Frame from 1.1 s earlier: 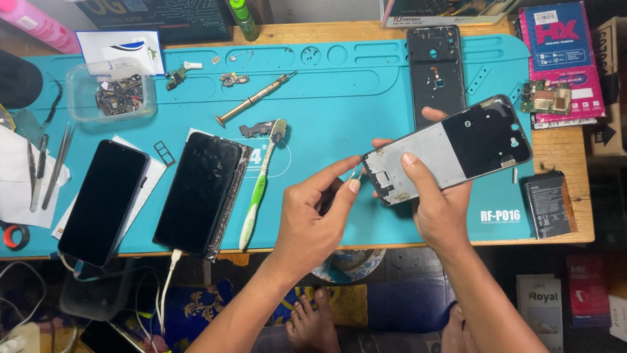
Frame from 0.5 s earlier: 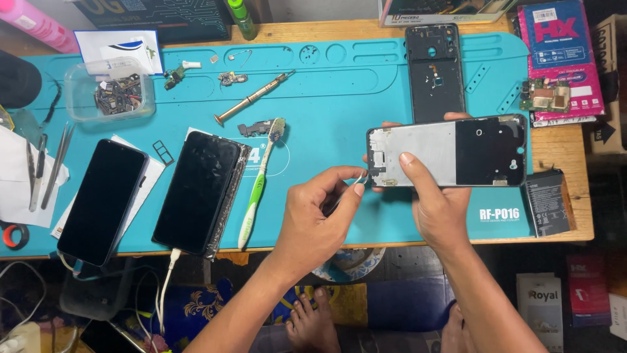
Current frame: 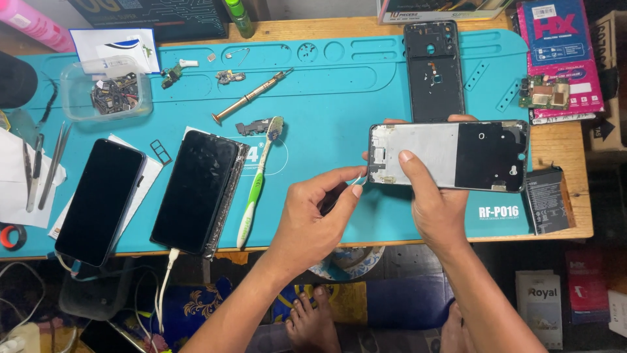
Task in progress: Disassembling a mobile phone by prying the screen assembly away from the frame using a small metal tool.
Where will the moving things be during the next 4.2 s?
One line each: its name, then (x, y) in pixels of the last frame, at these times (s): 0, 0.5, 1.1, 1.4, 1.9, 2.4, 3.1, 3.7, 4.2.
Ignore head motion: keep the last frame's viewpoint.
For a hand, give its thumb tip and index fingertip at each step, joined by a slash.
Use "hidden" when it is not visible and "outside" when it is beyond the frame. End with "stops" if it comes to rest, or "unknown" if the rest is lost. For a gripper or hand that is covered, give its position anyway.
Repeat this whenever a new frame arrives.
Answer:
left hand: (358, 187)/(371, 170) (355, 178)/(370, 181) (359, 180)/(372, 165) (361, 171)/(374, 176) (364, 194)/(375, 184) (364, 195)/(376, 184) (363, 186)/(375, 185) (358, 179)/(363, 196) (363, 190)/(365, 150)
right hand: (404, 153)/(443, 122) (400, 155)/(436, 127) (401, 152)/(442, 128) (401, 154)/(443, 128) (408, 154)/(436, 115) (407, 154)/(434, 115) (404, 155)/(432, 116) (400, 157)/(424, 119) (403, 156)/(425, 113)

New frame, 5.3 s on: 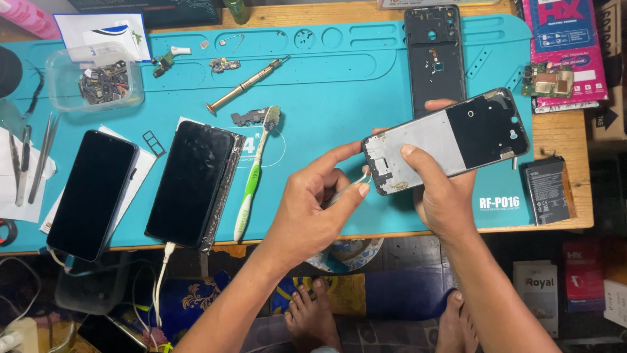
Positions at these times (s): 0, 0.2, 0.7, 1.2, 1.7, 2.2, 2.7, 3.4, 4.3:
left hand: (365, 185)/(365, 142) (364, 183)/(367, 148) (364, 184)/(366, 148) (360, 177)/(364, 155) (363, 181)/(367, 156) (360, 179)/(363, 152) (361, 178)/(365, 153) (360, 180)/(364, 160) (356, 177)/(365, 165)

